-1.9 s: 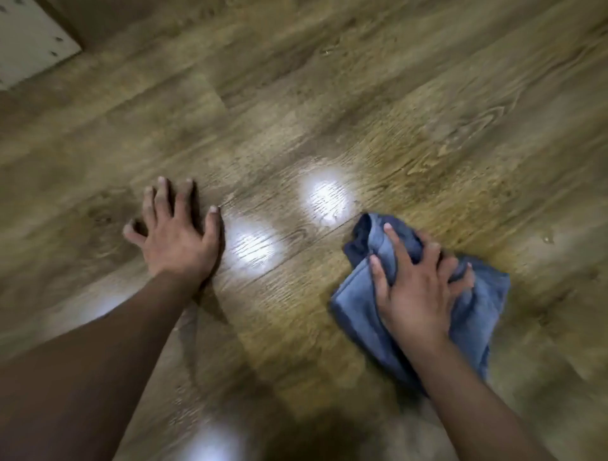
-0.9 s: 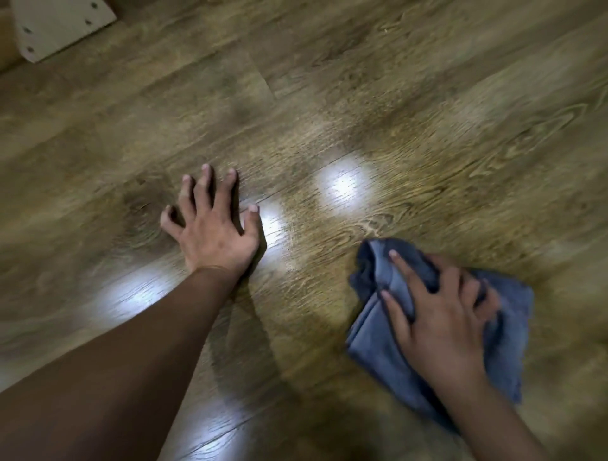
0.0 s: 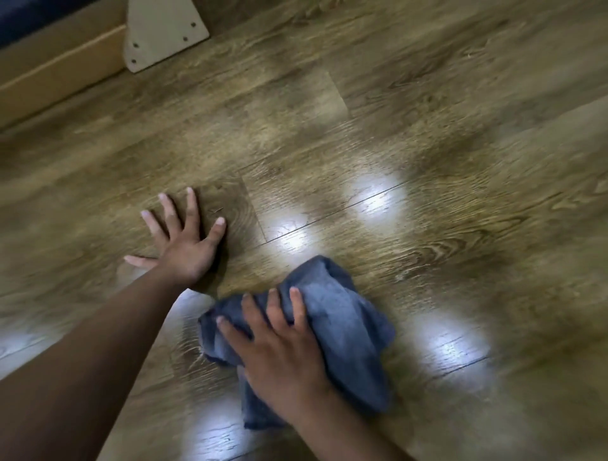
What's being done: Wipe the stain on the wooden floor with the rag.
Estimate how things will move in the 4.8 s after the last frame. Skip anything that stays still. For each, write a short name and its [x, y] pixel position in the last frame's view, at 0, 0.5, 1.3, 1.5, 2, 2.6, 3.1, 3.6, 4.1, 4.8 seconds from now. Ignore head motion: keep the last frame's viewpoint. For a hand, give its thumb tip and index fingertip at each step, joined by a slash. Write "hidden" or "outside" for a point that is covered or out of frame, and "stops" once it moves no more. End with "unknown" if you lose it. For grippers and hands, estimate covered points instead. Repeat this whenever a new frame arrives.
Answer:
blue-grey cloth rag: [304, 337] [403, 229] outside outside outside outside outside outside outside outside
left hand: [223, 217]/[192, 187] [219, 212]/[195, 190] outside/[602, 158] [605, 199]/[594, 164] [607, 193]/[597, 159] [606, 195]/[600, 160] [606, 196]/[602, 160] [602, 199]/[600, 161] [603, 201]/[594, 163] outside
right hand: [244, 351]/[232, 317] [352, 209]/[367, 176] outside outside outside outside outside outside outside outside

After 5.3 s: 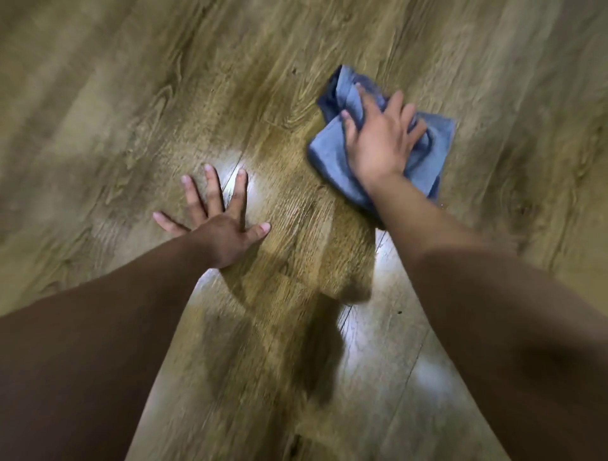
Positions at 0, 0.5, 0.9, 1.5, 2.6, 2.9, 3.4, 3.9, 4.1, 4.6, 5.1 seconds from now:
blue-grey cloth rag: [380, 144] [312, 383] [318, 286] [343, 44] [299, 127] [298, 61] [291, 107] [284, 283] [278, 335] [263, 269] [262, 237]
left hand: [275, 226]/[247, 174] [274, 223]/[244, 171] [212, 140]/[201, 123] [212, 123]/[194, 103] [197, 121]/[191, 100] [198, 123]/[191, 100] [196, 115]/[195, 98] [191, 212]/[165, 174] [184, 239]/[148, 206] [178, 230]/[146, 204] [182, 236]/[146, 200]
right hand: [342, 123]/[359, 100] [267, 382]/[263, 335] [279, 262]/[287, 229] outside [251, 102]/[258, 77] [252, 21]/[268, 11] [245, 81]/[260, 62] [233, 256]/[248, 224] [224, 317]/[236, 281] [203, 240]/[211, 207] [209, 211]/[221, 179]

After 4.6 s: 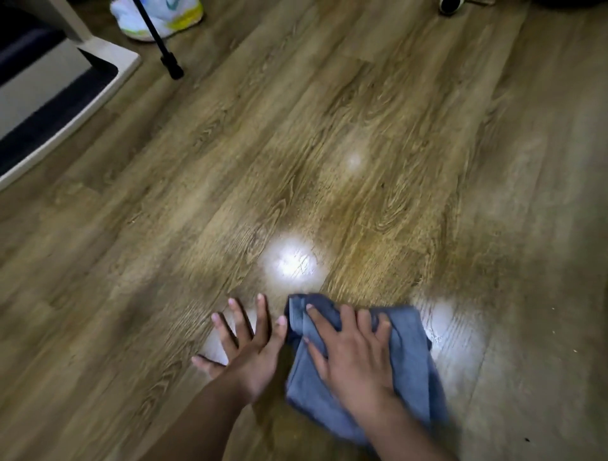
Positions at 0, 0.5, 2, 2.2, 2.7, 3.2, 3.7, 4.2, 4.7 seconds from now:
blue-grey cloth rag: [363, 366] [359, 330] outside [601, 359] [575, 330] [561, 266] outside outside outside
left hand: [285, 319]/[260, 293] [286, 325]/[259, 290] [514, 295]/[459, 238] [489, 278]/[450, 239] [485, 277]/[452, 240] [489, 266]/[451, 238] [508, 270]/[442, 241] outside outside
right hand: [306, 330]/[313, 299] [314, 303]/[324, 274] [582, 245]/[595, 228] [540, 325]/[550, 295] [528, 281]/[536, 260] [524, 232]/[532, 213] [550, 438]/[563, 395] outside outside

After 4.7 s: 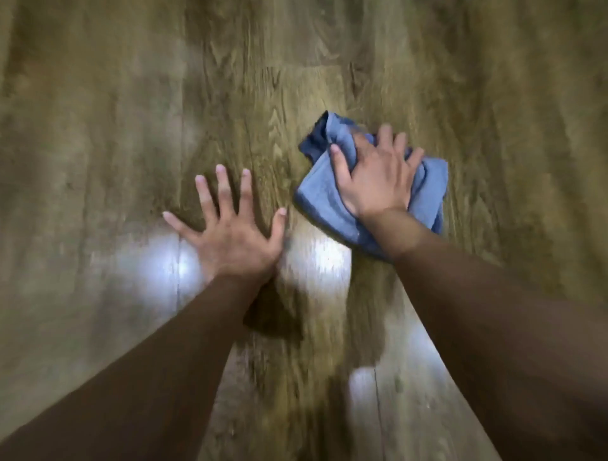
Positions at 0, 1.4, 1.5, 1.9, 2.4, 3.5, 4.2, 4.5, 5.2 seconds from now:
blue-grey cloth rag: [372, 187] [537, 310] [557, 273] [586, 216] [469, 454] outside outside outside outside
left hand: [278, 207]/[243, 174] [489, 228]/[477, 202] [482, 234]/[469, 202] [476, 237]/[463, 206] [482, 239]/[459, 203] [488, 389]/[474, 329] outside/[522, 412] outside/[510, 407] outside/[403, 431]
right hand: [338, 144]/[355, 137] [514, 269]/[522, 244] [550, 224]/[555, 207] [577, 174]/[582, 165] [426, 416]/[455, 373] outside outside outside outside

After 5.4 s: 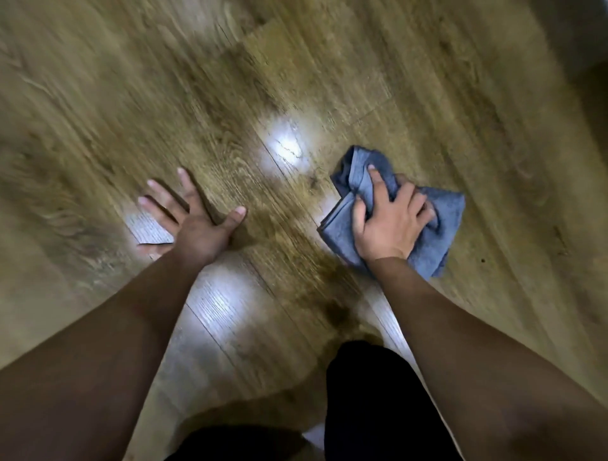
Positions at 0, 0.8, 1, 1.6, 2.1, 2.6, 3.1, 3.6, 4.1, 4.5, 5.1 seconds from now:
blue-grey cloth rag: [391, 216] [300, 312] [254, 350] [281, 246] [172, 380] [13, 229] [66, 360] outside outside outside outside
left hand: [252, 206]/[188, 168] [192, 270]/[136, 238] [192, 270]/[139, 238] [187, 267]/[137, 234] outside outside outside outside outside outside outside
right hand: [361, 199]/[376, 172] [259, 305]/[261, 270] [218, 361]/[201, 340] [246, 231]/[251, 200] [144, 394]/[107, 384] outside [43, 372]/[7, 366] outside outside outside outside

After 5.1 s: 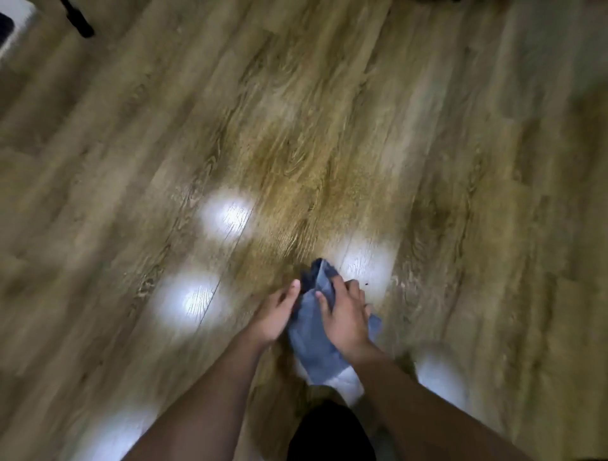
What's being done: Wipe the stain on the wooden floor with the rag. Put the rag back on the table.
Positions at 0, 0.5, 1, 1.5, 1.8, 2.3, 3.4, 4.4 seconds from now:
blue-grey cloth rag: [328, 323] [368, 286] [407, 182] hidden hidden hidden hidden hidden
left hand: [304, 281]/[304, 297] [368, 272]/[357, 255] [387, 151]/[339, 95] unknown
right hand: [322, 290]/[331, 278] [413, 226]/[387, 229] [466, 132]/[463, 125] unknown

